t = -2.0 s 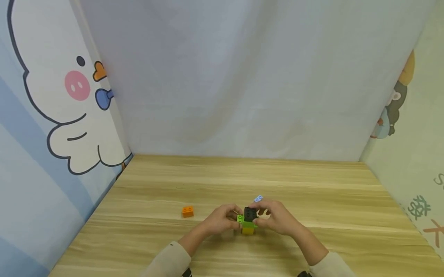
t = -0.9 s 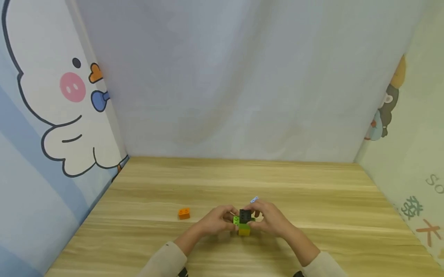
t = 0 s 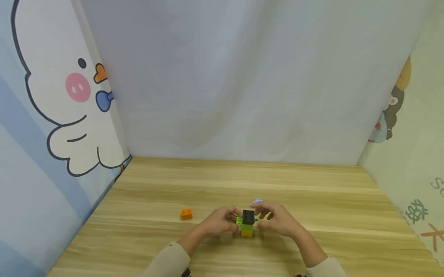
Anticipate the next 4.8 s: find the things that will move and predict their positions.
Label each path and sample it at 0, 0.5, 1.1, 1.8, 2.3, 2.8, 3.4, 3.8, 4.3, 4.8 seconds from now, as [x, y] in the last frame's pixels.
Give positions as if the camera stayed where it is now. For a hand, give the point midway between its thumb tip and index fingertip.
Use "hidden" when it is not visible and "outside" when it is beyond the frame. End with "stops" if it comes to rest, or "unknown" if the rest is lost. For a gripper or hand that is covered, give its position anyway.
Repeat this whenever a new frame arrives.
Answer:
right hand: [247, 211] [255, 204] [259, 199] [256, 198] [255, 201] [254, 202] [254, 200] [253, 195] [253, 194] [250, 199]

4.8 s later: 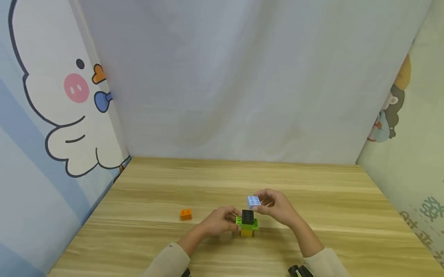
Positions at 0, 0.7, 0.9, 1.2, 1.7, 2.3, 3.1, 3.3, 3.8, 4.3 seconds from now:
light blue brick: [254, 202] [253, 207] [252, 208] [251, 209] stops
right hand: [249, 198] [248, 205] [247, 205] [245, 206] [244, 208] [244, 209] [244, 210] [244, 209] [247, 209] [249, 216]

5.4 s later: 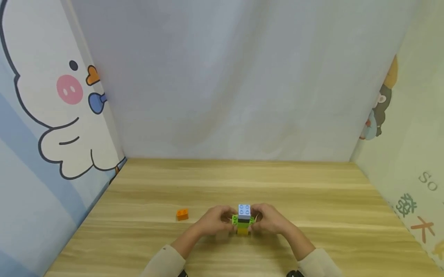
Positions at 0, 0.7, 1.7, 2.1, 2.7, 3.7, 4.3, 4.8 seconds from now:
left hand: [233, 217] [217, 213] [199, 210] [190, 207] [183, 208] [182, 212] [179, 210] [187, 207]

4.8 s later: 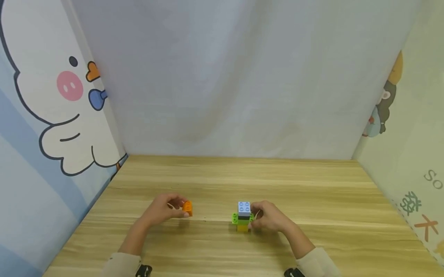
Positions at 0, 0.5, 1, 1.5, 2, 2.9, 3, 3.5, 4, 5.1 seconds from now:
orange brick: [187, 208] [195, 205] [201, 203] [209, 201] [221, 200] [234, 199] [234, 198] [241, 198] [244, 202] [244, 201]
left hand: [188, 204] [195, 200] [200, 198] [208, 197] [221, 196] [233, 195] [233, 195] [239, 194] [241, 198] [241, 198]

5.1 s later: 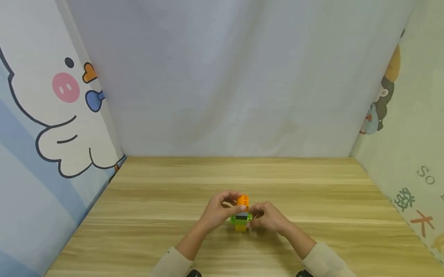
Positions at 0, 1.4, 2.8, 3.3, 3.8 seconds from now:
light blue brick: [242, 213] [241, 198] [237, 190] stops
orange brick: [243, 202] [241, 188] [237, 183] [238, 186] [237, 188]
black brick: [241, 218] [240, 203] [238, 196] stops
green and yellow brick stack: [241, 225] [239, 215] [237, 210] stops
left hand: [240, 197] [235, 186] [231, 185] [231, 187] [231, 189]
right hand: [242, 216] [241, 203] [239, 195] stops

